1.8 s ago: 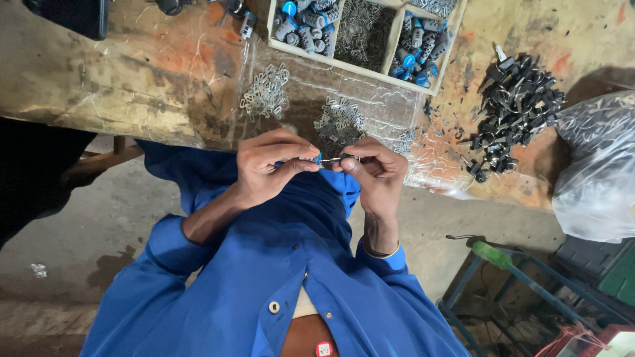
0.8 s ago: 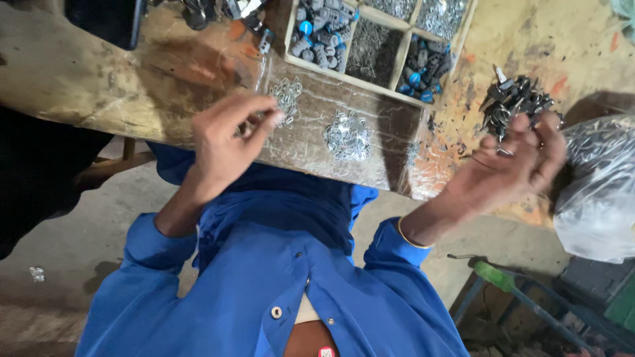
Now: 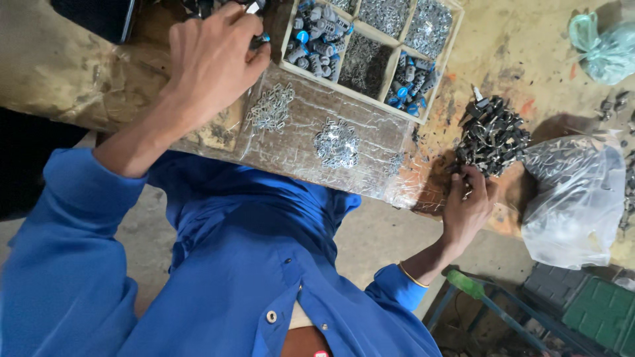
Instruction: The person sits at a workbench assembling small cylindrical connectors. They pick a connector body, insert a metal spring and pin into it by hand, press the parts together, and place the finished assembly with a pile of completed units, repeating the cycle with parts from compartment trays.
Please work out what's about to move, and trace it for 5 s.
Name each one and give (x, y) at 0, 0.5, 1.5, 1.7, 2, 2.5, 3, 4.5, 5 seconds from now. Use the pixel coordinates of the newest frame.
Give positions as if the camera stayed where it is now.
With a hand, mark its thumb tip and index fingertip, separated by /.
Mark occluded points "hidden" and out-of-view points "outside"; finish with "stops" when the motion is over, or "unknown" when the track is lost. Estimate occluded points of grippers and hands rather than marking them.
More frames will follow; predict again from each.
blue-capped lock cylinder: (260, 40) (360, 69) (370, 56) (370, 59) (369, 57) (369, 61) (360, 65) (365, 65) (359, 68)
black-headed key: (466, 183) (447, 171) (388, 131) stops
left hand: (265, 49)/(250, 39) (364, 80)/(362, 64) (368, 66)/(374, 46) (364, 70)/(374, 50) (364, 65)/(370, 47) (362, 73)/(366, 50) (359, 77)/(361, 56) (355, 74)/(359, 57) (354, 74)/(359, 59)
right hand: (456, 178)/(468, 167) (459, 165)/(464, 163) (390, 112)/(393, 101) (371, 81)/(382, 74) (374, 79)/(376, 62) (387, 63)/(392, 54) (372, 70)/(377, 59) (381, 77)/(380, 69) (370, 69)/(371, 61)

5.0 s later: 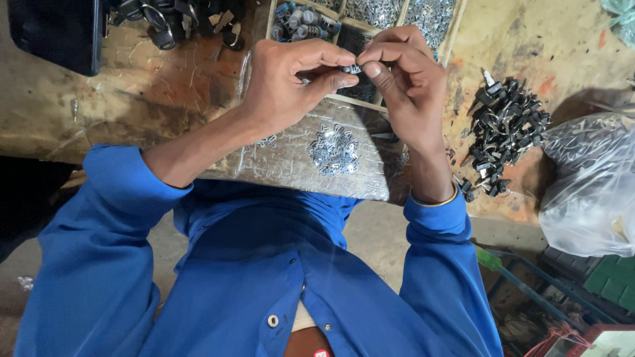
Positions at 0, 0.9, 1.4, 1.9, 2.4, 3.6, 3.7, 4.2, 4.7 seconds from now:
right hand: (365, 67)/(366, 58) (371, 71)/(368, 64) (360, 76)/(358, 61) (369, 76)/(373, 66) (376, 53)/(384, 50) (371, 64)/(370, 55) (370, 65)/(370, 57) (368, 69)/(366, 57) (375, 68)/(371, 52)

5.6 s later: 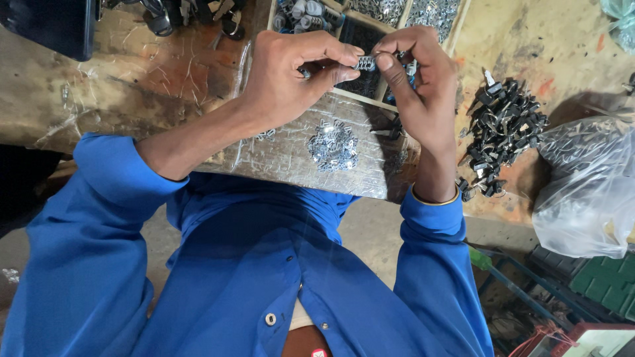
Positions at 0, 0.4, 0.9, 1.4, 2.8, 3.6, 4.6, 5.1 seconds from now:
blue-capped lock cylinder: (364, 62) (363, 63) (365, 60) (365, 60) (366, 60) (335, 79) (259, 169) (283, 172)
left hand: (349, 68)/(350, 55) (352, 70)/(352, 58) (352, 68)/(350, 57) (353, 66)/(351, 53) (353, 67)/(352, 53) (320, 89)/(313, 76) (254, 177)/(243, 169) (276, 181)/(273, 170)
right hand: (379, 58)/(383, 50) (376, 56)/(382, 51) (400, 41)/(405, 35) (382, 73)/(387, 61) (409, 63)/(401, 33) (356, 154)/(364, 147) (288, 179)/(305, 142) (304, 182)/(307, 179)

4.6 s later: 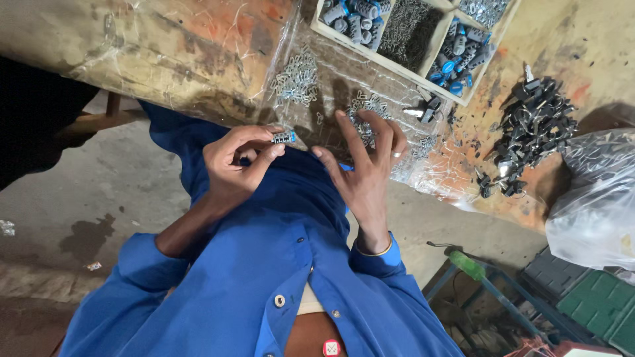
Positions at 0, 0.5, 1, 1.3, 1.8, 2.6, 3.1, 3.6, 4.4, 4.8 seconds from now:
blue-capped lock cylinder: (284, 138) (306, 144) (313, 144) (313, 143) (306, 142) (310, 144) (298, 139) (318, 144) (310, 141) (312, 141)
left hand: (278, 145)/(268, 135) (298, 153)/(297, 142) (304, 152)/(304, 139) (305, 151)/(304, 139) (298, 153)/(297, 140) (302, 152)/(300, 141) (291, 149)/(290, 137) (311, 154)/(311, 139) (302, 152)/(301, 137) (303, 153)/(302, 139)
right hand: (312, 151)/(336, 114) (326, 158)/(330, 154) (324, 149)/(336, 143) (319, 150)/(329, 138) (321, 168)/(318, 159) (322, 149)/(330, 133) (314, 164)/(316, 148) (332, 154)/(335, 146) (322, 152)/(336, 135) (324, 166)/(338, 143)

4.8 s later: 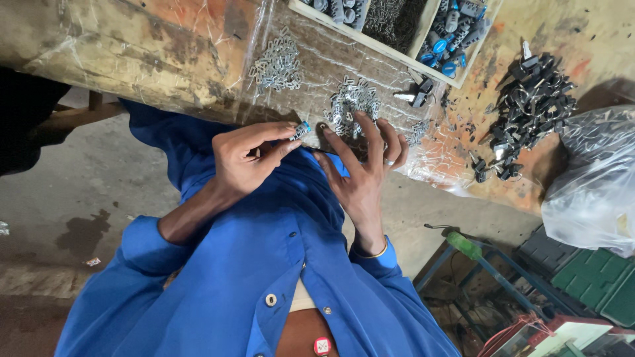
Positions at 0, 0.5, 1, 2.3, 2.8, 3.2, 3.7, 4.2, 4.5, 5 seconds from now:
blue-capped lock cylinder: (301, 131) (306, 133) (312, 137) (310, 141) (309, 140) (314, 140) stops
left hand: (292, 143)/(290, 128) (299, 145)/(295, 131) (306, 148)/(303, 132) (303, 150)/(299, 138) (302, 150)/(298, 137) (308, 150)/(304, 137) (305, 149)/(308, 137) stops
right hand: (314, 156)/(328, 131) (327, 152)/(333, 149) (319, 148)/(323, 142) (387, 154)/(403, 144) (360, 170)/(377, 160) (336, 166)/(340, 160) (320, 152)/(334, 144) (367, 157)/(403, 143) (358, 167)/(362, 165) (322, 151)/(331, 139)

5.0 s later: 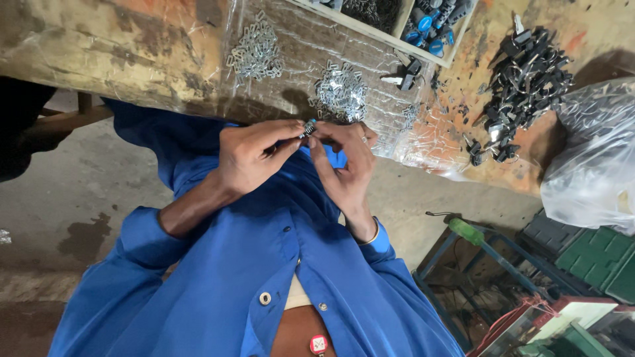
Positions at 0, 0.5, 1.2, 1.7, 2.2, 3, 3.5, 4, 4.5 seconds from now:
blue-capped lock cylinder: (308, 129) (315, 135) (315, 141) (313, 145) (311, 136) hidden hidden hidden hidden
black-headed key: (404, 79) (404, 79) (421, 116) (348, 130) (345, 136) hidden hidden hidden hidden
black-headed key: (474, 152) (474, 152) (474, 152) (474, 152) (474, 152) (485, 159) (491, 163) (493, 159) (400, 76)
left hand: (299, 139)/(298, 126) (299, 147)/(301, 140) (314, 146)/(314, 132) (310, 146)/(316, 137) (310, 140)/(310, 126) (320, 163)/(311, 145) (320, 161)/(320, 146) (366, 82)/(369, 65) (395, 24)/(407, 13)
right hand: (312, 141)/(319, 128) (307, 153)/(324, 121) (411, 118)/(429, 111) (342, 135)/(352, 122) (345, 143)/(353, 130) (500, 89)/(524, 82) (479, 150)/(493, 148) (486, 133)/(483, 141) (391, 88)/(410, 79)

